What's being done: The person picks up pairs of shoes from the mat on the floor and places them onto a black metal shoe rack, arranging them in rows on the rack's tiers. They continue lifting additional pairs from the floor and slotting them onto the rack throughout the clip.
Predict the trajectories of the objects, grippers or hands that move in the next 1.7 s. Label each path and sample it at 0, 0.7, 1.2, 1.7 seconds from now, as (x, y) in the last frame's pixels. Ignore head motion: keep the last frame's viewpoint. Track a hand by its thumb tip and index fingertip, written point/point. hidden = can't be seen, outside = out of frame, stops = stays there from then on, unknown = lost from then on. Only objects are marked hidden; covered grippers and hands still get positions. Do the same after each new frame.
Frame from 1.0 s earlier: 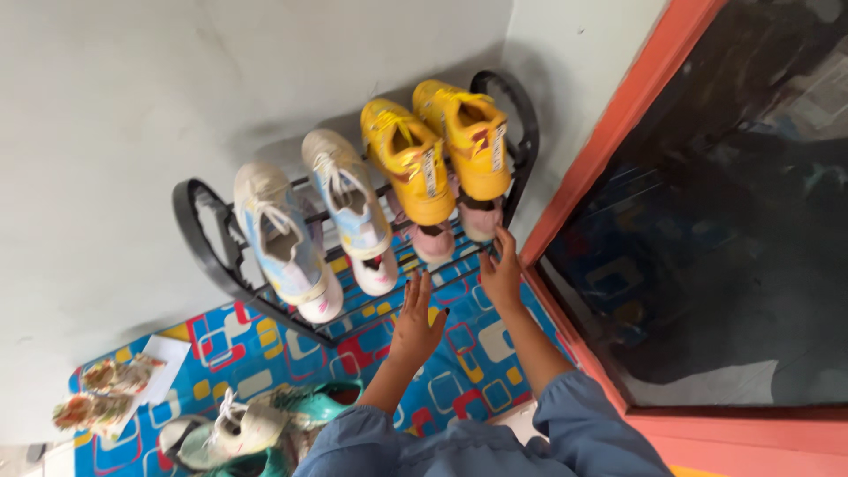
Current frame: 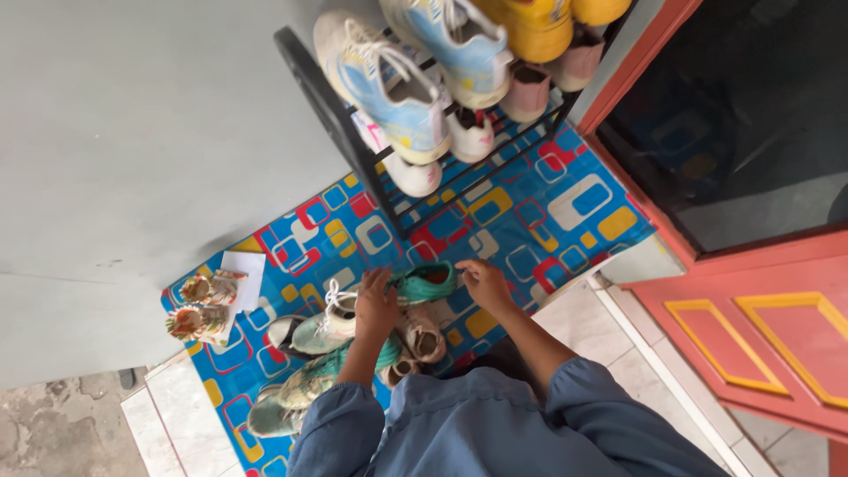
white and pale green lace-up sneaker: (337, 325) (341, 314) (422, 278) (485, 260)
left hand: (393, 288)/(388, 270) (376, 309)/(368, 296) (449, 314)/(454, 298) (501, 315)/(516, 302)
right hand: (463, 271)/(458, 263) (438, 288)/(432, 281) (487, 276)/(476, 276) (526, 284)/(517, 273)

